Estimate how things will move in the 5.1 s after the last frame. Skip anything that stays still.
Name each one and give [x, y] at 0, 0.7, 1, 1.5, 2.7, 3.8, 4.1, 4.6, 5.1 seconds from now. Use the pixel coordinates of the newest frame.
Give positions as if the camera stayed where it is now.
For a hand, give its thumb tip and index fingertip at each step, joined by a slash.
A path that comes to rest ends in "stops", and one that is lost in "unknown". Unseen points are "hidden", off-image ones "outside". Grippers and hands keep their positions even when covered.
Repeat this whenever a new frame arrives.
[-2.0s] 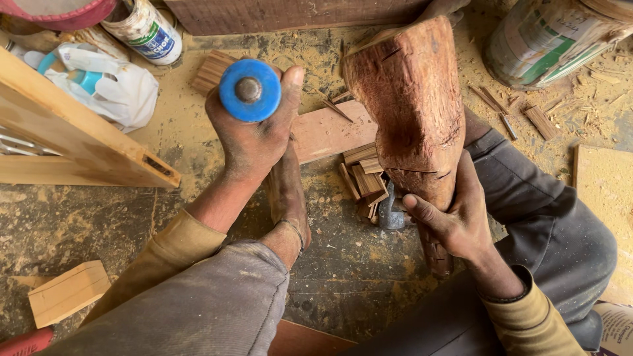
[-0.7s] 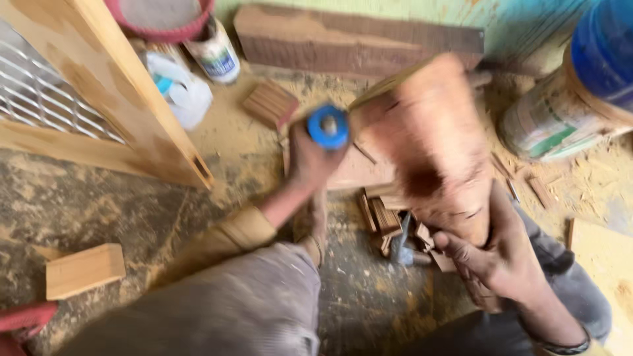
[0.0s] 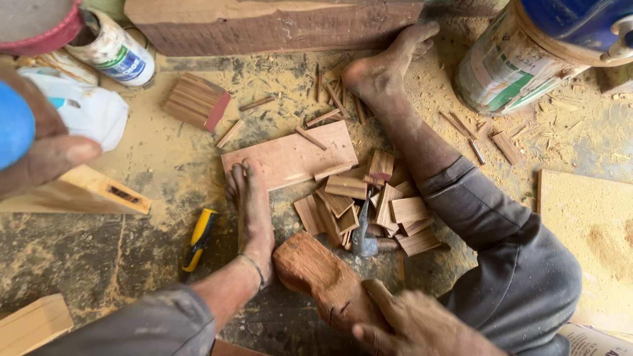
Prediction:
chisel with blue cap: [10, 127] [157, 230] [149, 237] [152, 247] [146, 243] [177, 256] [185, 255] [295, 196] [257, 174]
wooden mallet: [331, 287] [346, 278] stops
thin wood strip: [333, 171] [295, 172] [310, 172] [327, 159] [338, 147] [331, 126] [346, 136] [362, 211] [386, 233]
thin wood strip: [311, 138] [311, 138] [311, 138] [311, 138] [311, 138] [317, 130] [327, 148] [314, 239] hidden
left hand: [253, 169]/[237, 167] [249, 163]/[255, 172] [259, 157]/[262, 175] [266, 163]/[269, 176] [270, 173]/[271, 173] [260, 181]/[259, 162] [262, 174]/[258, 161] [311, 224]/[294, 214] [281, 194]/[262, 203]
right hand: [372, 330]/[385, 303] [291, 174]/[288, 166] [312, 180]/[309, 168] [331, 164]/[327, 156] [341, 147]/[334, 113] [322, 135]/[321, 131] [329, 149]/[319, 133] [320, 228]/[310, 201] [340, 236]/[335, 231]

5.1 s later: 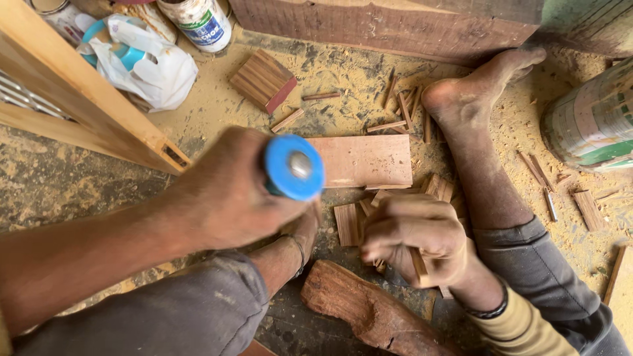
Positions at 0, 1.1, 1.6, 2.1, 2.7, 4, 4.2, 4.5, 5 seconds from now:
chisel with blue cap: [294, 168] [237, 230] [220, 220] [221, 235] [209, 219] [215, 218] [211, 219] [217, 213] [235, 220]
thin wood strip: [387, 126] [377, 123] [391, 90] [385, 111] hidden hidden hidden hidden hidden
left hand: [314, 195]/[292, 199] [304, 165]/[300, 166] [301, 168]/[298, 159] [305, 169]/[302, 162] [298, 170]/[300, 152] [302, 167]/[304, 157] [302, 170]/[304, 155] [303, 167]/[302, 158] [307, 170]/[305, 163]
right hand: [367, 256]/[362, 248] [394, 120]/[391, 117] [389, 103]/[386, 102] [409, 100]/[395, 99] [430, 106]/[430, 96] [418, 126]/[421, 128] [414, 126]/[418, 127] [414, 124]/[417, 130] [494, 108]/[511, 131]

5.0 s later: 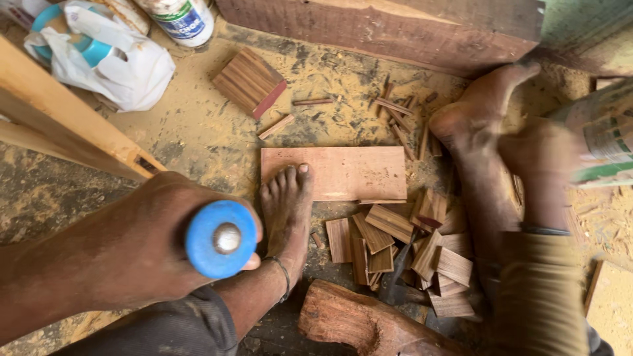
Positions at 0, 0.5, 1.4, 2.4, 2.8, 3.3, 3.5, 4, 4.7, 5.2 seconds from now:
chisel with blue cap: [222, 239] [260, 244] [246, 247] [238, 218] [221, 207] [221, 206] [219, 208] [228, 226] [266, 223] [292, 223]
small flat wood piece: hidden hidden hidden hidden hidden [417, 190] [427, 194] [393, 197] [337, 177] [331, 179]
left hand: [303, 185]/[300, 177] [277, 263]/[279, 249] [271, 243]/[270, 234] [307, 170]/[304, 182] [303, 170]/[305, 181] [304, 171]/[301, 184] [303, 171]/[302, 185] [307, 177]/[303, 183] [336, 203]/[321, 197] [319, 254]/[309, 227]
right hand: [497, 129]/[512, 153] [336, 108]/[326, 101] [299, 132]/[292, 123] [424, 185]/[415, 170] [422, 196]/[437, 178] [409, 201]/[418, 180] [410, 198]/[411, 180] [391, 203]/[391, 196] [339, 186]/[338, 178] [337, 185]/[337, 168]

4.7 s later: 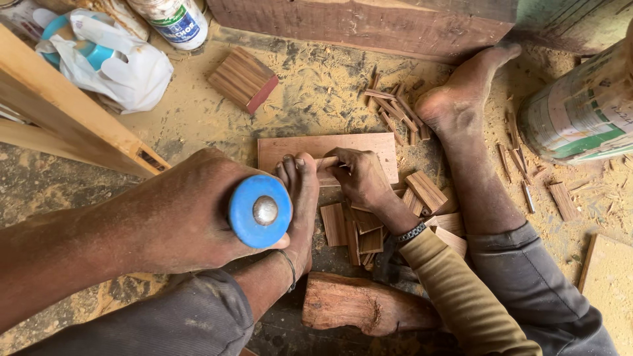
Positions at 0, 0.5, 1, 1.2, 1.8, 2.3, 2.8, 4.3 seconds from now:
chisel with blue cap: [260, 211] [277, 195] [259, 71] [297, 67] [312, 71] [317, 72] [361, 77] [343, 78]
wooden mallet: [376, 307] [376, 307] [381, 307] [379, 308] [450, 249] [514, 236] [602, 254] [577, 218]
left hand: [326, 187]/[312, 183] [304, 220]/[294, 198] [336, 98]/[324, 90] [367, 95]/[358, 87] [364, 85]/[359, 79] [366, 85]/[362, 85] [402, 100]/[375, 113] [382, 97]/[358, 102]
right hand: [329, 171]/[328, 164] [327, 171]/[326, 155] [417, 117]/[430, 90] [413, 69]/[433, 35] [451, 295]/[477, 252] [476, 279]/[524, 241] [470, 251]/[516, 194] [435, 287]/[500, 91]

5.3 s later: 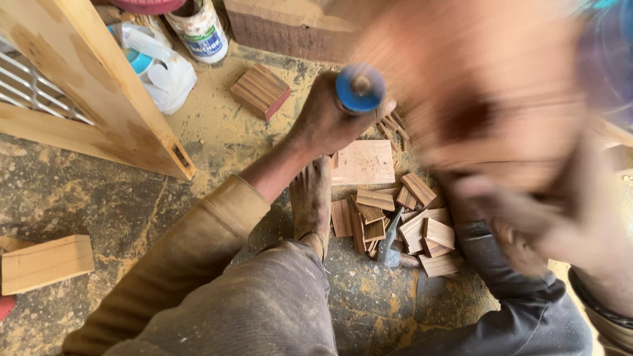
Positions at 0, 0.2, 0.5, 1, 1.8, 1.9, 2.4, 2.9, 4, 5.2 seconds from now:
chisel with blue cap: [360, 88] [331, 107] [313, 86] [302, 92] [306, 132] [305, 135] [306, 133] [312, 123] [340, 96] [332, 96]
wooden mallet: [485, 109] [447, 128] [424, 226] [410, 262] [410, 262] [410, 262] [410, 262] [410, 262] [400, 287] [549, 147]
left hand: [386, 101]/[367, 107] [370, 105]/[361, 107] [357, 93]/[344, 106] [363, 90]/[353, 100] [371, 110]/[364, 114] [369, 111]/[361, 115] [372, 112]/[362, 120] [371, 111]/[362, 118] [376, 109]/[364, 116] [374, 110]/[367, 105]
right hand: [446, 201]/[486, 68] [457, 202]/[519, 80] [437, 244]/[455, 171] [384, 194]/[389, 162] [332, 161]/[328, 146] [329, 161]/[324, 153] [333, 164]/[329, 155] [334, 165]/[331, 158] [387, 161]/[382, 107] [521, 218]/[530, 177]

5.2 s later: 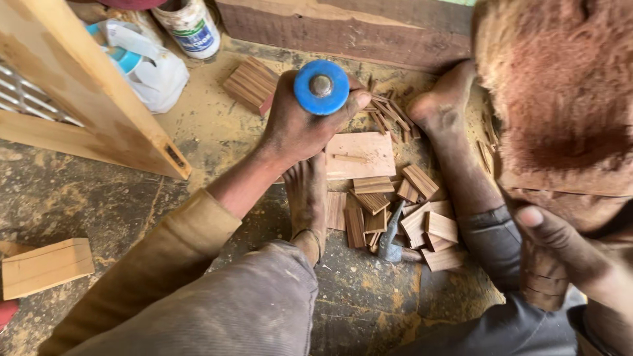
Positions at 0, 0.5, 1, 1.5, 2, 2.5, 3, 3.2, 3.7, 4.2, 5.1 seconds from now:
chisel with blue cap: [321, 87] [323, 94] [317, 93] [312, 83] [330, 84] [243, 62] [199, 84] [279, 171] [234, 167] [245, 160] [250, 177]
wooden mallet: [559, 133] [557, 144] [544, 146] [577, 147] [473, 84] [402, 252] [390, 290] stops
small flat wood piece: hidden hidden hidden hidden hidden hidden [315, 148] [326, 158] [357, 149] hidden hidden
thin wood strip: hidden hidden hidden hidden hidden [329, 132] [329, 132] [329, 132] [329, 132] [329, 132] [386, 99]
left hand: [366, 100]/[360, 95] [368, 110]/[359, 101] [364, 103]/[354, 96] [356, 97]/[348, 92] [365, 93]/[347, 91] [310, 66]/[312, 71] [333, 133]/[327, 134] [327, 151]/[319, 154] [307, 145]/[292, 149] [308, 156]/[313, 156] [287, 187]/[263, 192]
right hand: [528, 211]/[538, 167] [513, 221]/outside [503, 221]/[620, 129] [508, 217]/[513, 156] [423, 162]/[437, 65] [428, 244]/[443, 191] [352, 196]/[349, 162] [317, 163]/[314, 151] [355, 159]/[347, 142] [356, 154]/[353, 148] [380, 129]/[387, 107]

